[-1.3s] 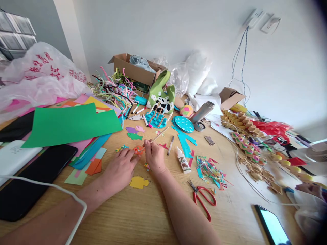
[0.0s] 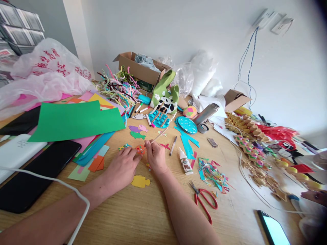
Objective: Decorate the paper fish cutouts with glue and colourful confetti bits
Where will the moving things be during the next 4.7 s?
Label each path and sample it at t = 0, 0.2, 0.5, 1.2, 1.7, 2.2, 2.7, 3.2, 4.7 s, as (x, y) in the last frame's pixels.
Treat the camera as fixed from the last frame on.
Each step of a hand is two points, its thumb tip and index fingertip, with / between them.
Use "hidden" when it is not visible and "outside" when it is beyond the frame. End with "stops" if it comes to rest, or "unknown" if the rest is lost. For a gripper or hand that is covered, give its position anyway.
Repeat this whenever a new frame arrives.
thin wooden stick: (155, 139) (155, 139) (155, 139) (155, 138) (157, 137) (161, 138) (161, 139) (165, 141) (167, 153)
orange paper fish cutout: (141, 149) (141, 149) (141, 149) (141, 149) (141, 149) (141, 149) (141, 149) (141, 149) (135, 144)
left hand: (133, 164)/(142, 156) (132, 164)/(142, 156) (133, 164)/(141, 157) (132, 164)/(141, 156) (133, 163)/(140, 155) (133, 162)/(140, 154) (133, 162)/(140, 154) (132, 163)/(140, 155) (139, 147)/(134, 136)
right hand: (146, 141)/(145, 149) (146, 141)/(144, 149) (146, 141)/(144, 149) (146, 141)/(144, 149) (146, 140)/(145, 150) (152, 137)/(148, 147) (154, 137)/(151, 148) (155, 136)/(150, 135) (146, 146)/(146, 143)

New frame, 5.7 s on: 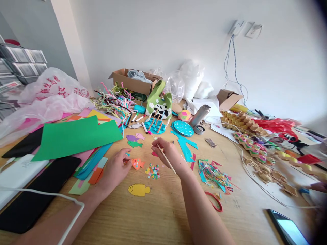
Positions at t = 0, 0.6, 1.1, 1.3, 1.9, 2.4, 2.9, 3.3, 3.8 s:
thin wooden stick: (167, 159) (176, 199) (169, 201) stops
small white glue bottle: (184, 166) (184, 166) (183, 164) (187, 159) (161, 136) (161, 143) (153, 150) (150, 152) (149, 152)
left hand: (129, 160)/(131, 151) (130, 165)/(130, 164) (130, 166)/(130, 165) (131, 166)/(131, 166) (135, 167)/(133, 165) (136, 166)/(135, 166) (138, 177)/(139, 169) stops
right hand: (153, 147)/(152, 147) (175, 188)/(170, 188) (184, 169)/(184, 164) (185, 162)/(187, 156) (157, 138)/(161, 133) (157, 140)/(159, 142) (144, 149)/(152, 153) (141, 152)/(150, 155) (140, 152)/(148, 155)

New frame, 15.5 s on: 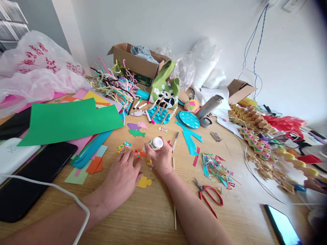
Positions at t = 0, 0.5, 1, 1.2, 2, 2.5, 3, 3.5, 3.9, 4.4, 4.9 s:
thin wooden stick: (175, 208) (175, 208) (175, 208) (175, 208) (175, 208) (175, 208) (175, 208) (175, 208) (181, 207) hidden (194, 146)
small white glue bottle: (154, 144) (152, 145) (153, 144) (160, 142) (153, 144) (157, 143) (184, 141) (192, 145) stops
right hand: (146, 144)/(154, 148) (145, 145)/(153, 150) (146, 144)/(154, 149) (151, 140)/(157, 146) (146, 143)/(153, 147) (149, 141)/(155, 145) (183, 144)/(179, 134) (181, 181)/(175, 175) (172, 189)/(176, 192) (186, 149)/(188, 149) (178, 146)/(175, 151)

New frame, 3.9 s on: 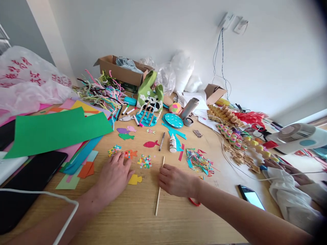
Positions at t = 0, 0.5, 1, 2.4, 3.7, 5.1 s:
thin wooden stick: (160, 185) (175, 139) (163, 136) (166, 138) (139, 131) (133, 133)
right hand: (160, 182)/(164, 185) (166, 144)/(168, 144) (162, 143)/(160, 148) (160, 150)/(159, 156) (138, 141)/(139, 147) (134, 144)/(136, 149)

